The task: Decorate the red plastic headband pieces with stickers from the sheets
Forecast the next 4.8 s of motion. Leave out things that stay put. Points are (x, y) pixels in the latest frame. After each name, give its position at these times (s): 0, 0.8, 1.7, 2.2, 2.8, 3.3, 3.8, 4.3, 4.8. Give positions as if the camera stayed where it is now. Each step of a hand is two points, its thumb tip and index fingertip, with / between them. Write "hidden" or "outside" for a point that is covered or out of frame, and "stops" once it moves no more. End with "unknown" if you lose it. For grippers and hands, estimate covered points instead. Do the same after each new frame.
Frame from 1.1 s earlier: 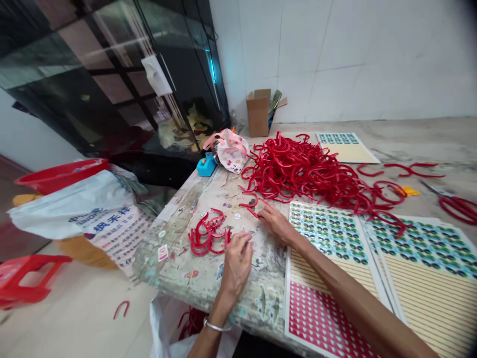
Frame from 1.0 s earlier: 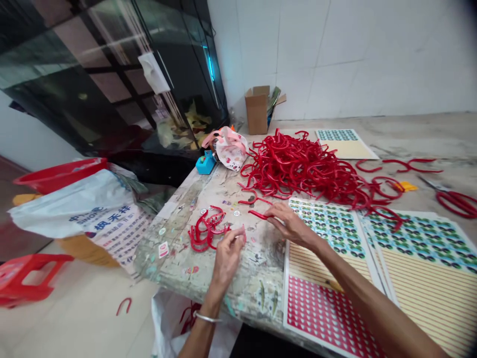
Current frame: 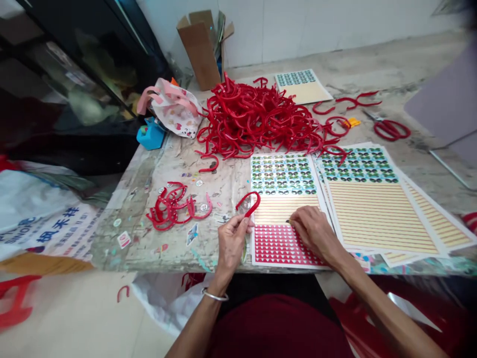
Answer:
red plastic headband piece: (256, 197) (256, 200) (261, 201) (275, 171) (265, 158) (272, 173) (268, 193) stops
red heart-patterned sticker strip: hidden hidden (352, 161) (276, 199) (268, 194) (285, 200) (277, 196) stops
small yellow craft knife: (291, 222) (260, 223) (277, 206) (295, 190) (291, 218) (286, 224) hidden hidden hidden
left hand: (249, 219)/(252, 221) (252, 223)/(255, 221) (254, 226)/(258, 223) (258, 202)/(265, 204) (254, 194)/(259, 194) (259, 207)/(265, 204) (266, 215)/(270, 213) stops
right hand: (294, 222)/(293, 224) (263, 223)/(260, 224) (388, 123)/(380, 138) (285, 199)/(288, 197) (282, 219)/(287, 216) (282, 203)/(283, 206) (271, 205)/(269, 206) (271, 206)/(271, 211) (270, 206)/(266, 206)

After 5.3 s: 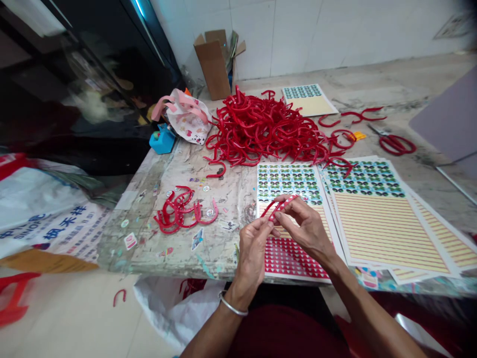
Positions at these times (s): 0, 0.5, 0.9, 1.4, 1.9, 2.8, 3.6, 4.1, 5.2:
red plastic headband piece: (277, 203) (276, 203) (278, 202) (279, 204) (281, 206) (283, 210) (282, 208) (283, 209) (282, 217)
red heart-patterned sticker strip: (285, 204) (286, 203) (296, 206) (306, 203) (312, 204) (326, 220) (293, 238) (286, 238) (298, 203)
left hand: (275, 222)/(278, 223) (272, 220)/(278, 227) (272, 220)/(278, 227) (271, 220)/(277, 229) (274, 222)/(279, 229) (282, 228)/(282, 228) (282, 229)/(280, 228) (283, 228)/(281, 229) (275, 233)/(276, 233)
right hand: (279, 214)/(278, 219) (277, 215)/(276, 218) (284, 212)/(278, 208) (286, 210)/(280, 207) (286, 211)/(279, 208) (290, 222)/(283, 213) (290, 219)/(281, 213) (290, 220)/(282, 213) (293, 208)/(292, 210)

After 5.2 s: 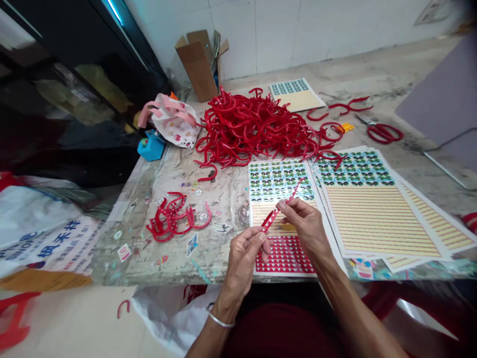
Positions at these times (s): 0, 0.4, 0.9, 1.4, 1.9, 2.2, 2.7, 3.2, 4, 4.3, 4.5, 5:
red heart-patterned sticker strip: (287, 201) (287, 200) (294, 228) (291, 212) (285, 213) (286, 210) (297, 220) (294, 209) (275, 216) (275, 217) (272, 216) (275, 212)
left hand: (265, 233)/(267, 233) (264, 240)/(268, 239) (280, 238)/(286, 243) (274, 237)/(281, 241) (276, 238)/(281, 246) (277, 238)/(283, 240) (282, 236)/(289, 227) (282, 233)/(289, 228) (279, 245)/(289, 251) (280, 246)/(287, 253) (275, 239)/(282, 236) (280, 240)/(288, 234)
right hand: (282, 206)/(282, 208) (279, 210)/(278, 214) (284, 227)/(277, 221) (277, 225)/(273, 220) (276, 226)/(270, 226) (277, 227)/(270, 226) (286, 231)/(278, 226) (283, 222)/(274, 220) (280, 227)/(279, 205) (280, 231)/(279, 215) (276, 233)/(280, 216) (278, 230)/(277, 212)

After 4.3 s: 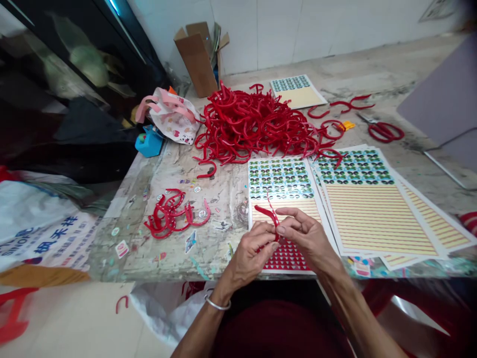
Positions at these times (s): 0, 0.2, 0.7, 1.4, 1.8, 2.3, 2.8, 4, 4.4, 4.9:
red plastic headband piece: (273, 218) (271, 217) (274, 215) (278, 222) (276, 224) (269, 228) (192, 211) (200, 213) stops
red plastic headband piece: hidden hidden hidden hidden hidden hidden (239, 156) (260, 195) (261, 209) (260, 208)
red heart-patterned sticker strip: (274, 215) (272, 214) (274, 211) (280, 218) (280, 225) (273, 226) hidden hidden hidden hidden
small yellow craft knife: hidden hidden hidden hidden hidden hidden (278, 225) (286, 226) (269, 233) (262, 232)
left hand: (279, 244)/(286, 251) (274, 237)/(281, 234) (279, 238)/(288, 233) (275, 242)/(281, 257) (275, 247)/(276, 263) (268, 240)/(266, 257) (198, 216)/(191, 202) (251, 218)/(254, 220) (252, 235)/(255, 231) (252, 233)/(254, 231)
right hand: (279, 229)/(278, 213) (275, 231)/(279, 214) (277, 229)/(277, 211) (280, 225)/(278, 205) (280, 226)/(279, 213) (274, 206)/(271, 219) (237, 165)/(236, 164) (289, 223)/(283, 216) (274, 232)/(270, 232) (266, 232)/(265, 234)

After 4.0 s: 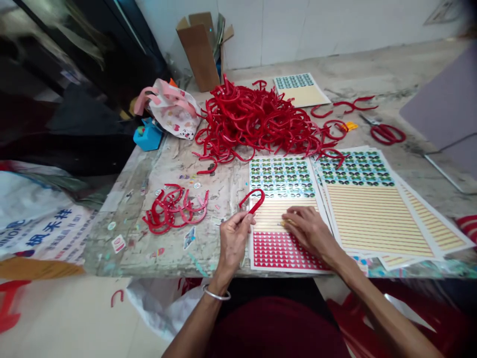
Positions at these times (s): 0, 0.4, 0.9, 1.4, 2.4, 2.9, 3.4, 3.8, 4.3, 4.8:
red plastic headband piece: (262, 193) (261, 206) (260, 206) (259, 205) (267, 195) (272, 176) (274, 173) (271, 185) (270, 196) (271, 197)
red heart-patterned sticker strip: hidden hidden hidden (258, 236) (284, 201) (266, 212) (273, 212) (280, 209) (275, 201) (275, 202)
small yellow craft knife: (286, 225) (269, 230) (263, 230) (269, 229) (319, 194) (290, 202) (281, 233) stops
left hand: (251, 216)/(255, 217) (252, 232)/(254, 229) (252, 231)/(254, 229) (252, 231)/(254, 229) (256, 224)/(261, 226) (257, 211)/(265, 210) (261, 211)/(269, 207) (263, 217)/(268, 215) (267, 219)/(272, 220) (268, 220)/(275, 222)
right hand: (289, 221)/(283, 215) (274, 230)/(270, 230) (266, 230)/(264, 232) (265, 232)/(267, 232) (306, 201)/(311, 198) (278, 211)/(290, 204) (282, 218)/(273, 215) (285, 210)/(285, 213) (274, 212)/(273, 218) (274, 211)/(273, 217)

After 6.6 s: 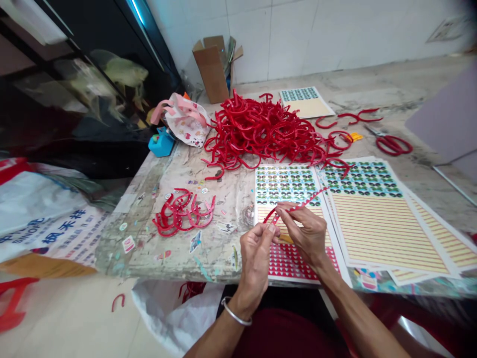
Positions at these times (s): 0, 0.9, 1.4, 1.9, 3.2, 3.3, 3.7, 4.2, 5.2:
red plastic headband piece: (274, 211) (276, 207) (274, 213) (275, 217) (282, 229) (281, 229) (281, 231) (283, 240) (281, 228)
red heart-patterned sticker strip: (303, 205) (291, 200) (284, 212) (289, 201) (293, 214) (291, 213) (287, 219) (284, 243) (289, 231)
left hand: (274, 226)/(280, 237) (273, 232)/(280, 234) (281, 228)/(287, 225) (276, 229)/(282, 240) (285, 236)/(292, 231) (284, 236)/(291, 231) (282, 238)/(289, 243) (283, 236)/(287, 252) (280, 246)/(287, 257)
right hand: (282, 214)/(276, 211) (285, 207)/(281, 204) (279, 219)/(275, 215) (280, 211)/(276, 210) (286, 220)/(279, 215) (284, 220)/(277, 215) (283, 224)/(276, 219) (283, 229)/(275, 223) (282, 235)/(283, 223)

